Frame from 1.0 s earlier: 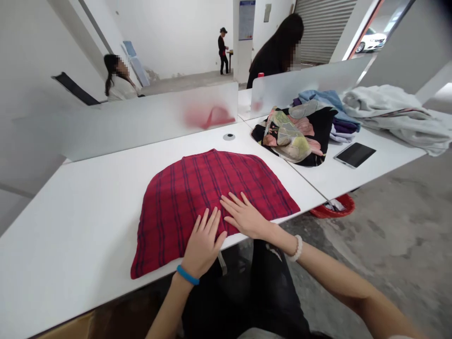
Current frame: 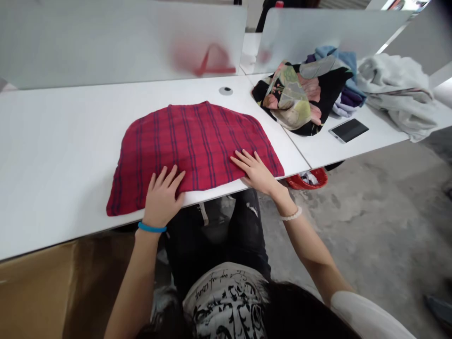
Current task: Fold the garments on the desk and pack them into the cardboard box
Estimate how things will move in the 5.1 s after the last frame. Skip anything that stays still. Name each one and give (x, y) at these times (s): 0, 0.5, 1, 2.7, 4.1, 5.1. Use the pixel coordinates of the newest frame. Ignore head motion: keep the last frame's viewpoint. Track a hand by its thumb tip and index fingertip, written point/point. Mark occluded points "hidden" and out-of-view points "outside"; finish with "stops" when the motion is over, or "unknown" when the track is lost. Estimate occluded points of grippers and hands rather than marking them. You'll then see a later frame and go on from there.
red plaid shirt: (195, 153) (195, 153) (196, 152) (202, 155) (179, 154) (160, 160)
left hand: (182, 188)/(184, 171) (167, 194)/(169, 175) (124, 206)/(128, 184) (163, 213)/(151, 183) (134, 134)/(159, 133) (124, 151)/(106, 134)
right hand: (242, 176)/(228, 157) (261, 171)/(249, 156) (265, 172)/(252, 156) (295, 154)/(288, 149) (169, 125)/(165, 105) (208, 191)/(190, 171)

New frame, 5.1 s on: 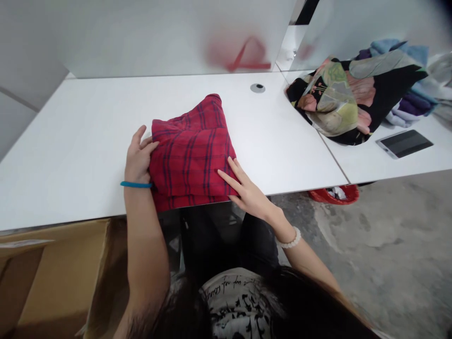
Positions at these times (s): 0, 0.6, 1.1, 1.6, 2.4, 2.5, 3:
left hand: (159, 142)/(144, 124) (174, 171)/(173, 155) (220, 149)/(224, 136) unknown
right hand: (233, 192)/(220, 170) (237, 192)/(214, 183) (209, 181)/(205, 164) (230, 181)/(226, 164) (210, 137)/(209, 143) (208, 138)/(208, 144) (213, 143)/(212, 134)

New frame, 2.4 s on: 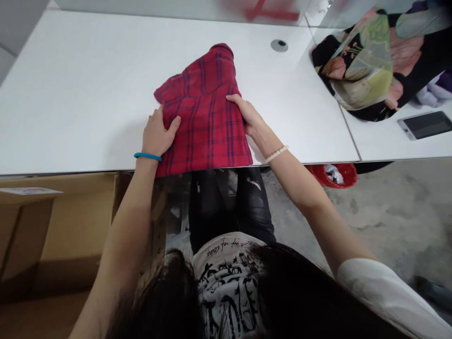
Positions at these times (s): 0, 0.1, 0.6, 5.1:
red plaid shirt: (203, 115) (202, 115) (207, 115) (70, 250)
black floral shirt: (374, 64) (374, 64) (374, 64) (221, 129)
left hand: (179, 118)/(167, 99) (179, 119)/(166, 98) (183, 119)/(169, 109) unknown
right hand: (224, 92)/(220, 102) (221, 93)/(219, 103) (226, 100)/(224, 91) (236, 113)/(227, 99)

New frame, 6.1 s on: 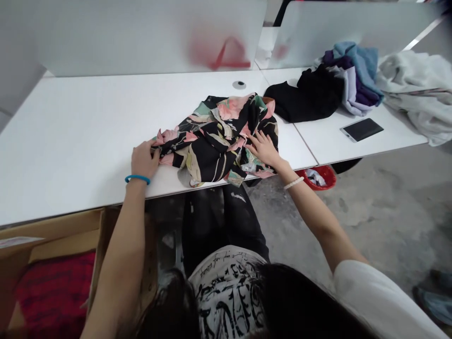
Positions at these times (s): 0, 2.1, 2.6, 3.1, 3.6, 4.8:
black floral shirt: (219, 139) (210, 154) (223, 132) (204, 143) (208, 131) (219, 145)
left hand: (160, 151)/(160, 145) (150, 160)/(151, 153) (124, 138)/(123, 133) (194, 163)/(194, 159) (122, 139)/(123, 134) (202, 158)/(194, 157)
right hand: (245, 147)/(247, 135) (247, 134)/(245, 120) (343, 40)/(323, 34) (244, 142)/(244, 137) (272, 95)/(274, 108) (246, 123)/(251, 124)

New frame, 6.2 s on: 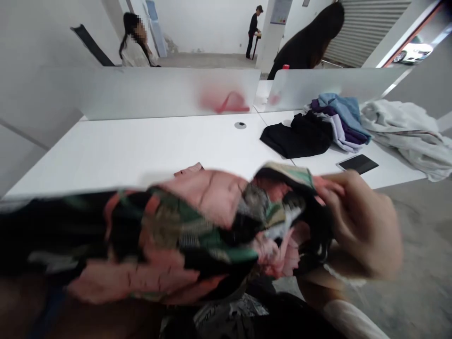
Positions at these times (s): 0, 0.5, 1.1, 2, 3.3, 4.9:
black floral shirt: (191, 235) (209, 206) (203, 196) (200, 179) (197, 182) (196, 183)
right hand: (321, 188)/(304, 191) (221, 158)/(220, 143) (208, 146)/(208, 138) (237, 132)/(234, 132) (201, 226)/(189, 220) (235, 172)/(234, 160)

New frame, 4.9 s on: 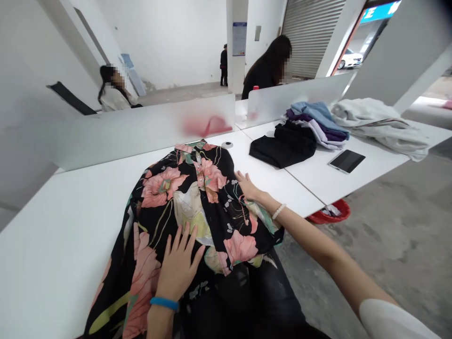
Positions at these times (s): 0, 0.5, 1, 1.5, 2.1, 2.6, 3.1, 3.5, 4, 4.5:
black floral shirt: (194, 217) (197, 217) (196, 215) (195, 209) (194, 207) (197, 209) (201, 209) (206, 219) (207, 214) (199, 205)
left hand: (202, 247)/(198, 226) (203, 248)/(198, 227) (203, 249)/(197, 227) (196, 251)/(200, 235) (194, 252)/(200, 241) (192, 256)/(201, 247) (200, 253)/(207, 244) (125, 291)/(139, 270) (49, 283)/(64, 273) (221, 250)/(224, 222)
right hand: (233, 194)/(229, 181) (241, 169)/(234, 163) (273, 165)/(270, 160) (287, 135)/(285, 133) (296, 144)/(293, 143) (288, 137)/(283, 137) (297, 131)/(289, 133) (193, 160)/(194, 155) (192, 155)/(195, 153) (195, 151)/(198, 152)

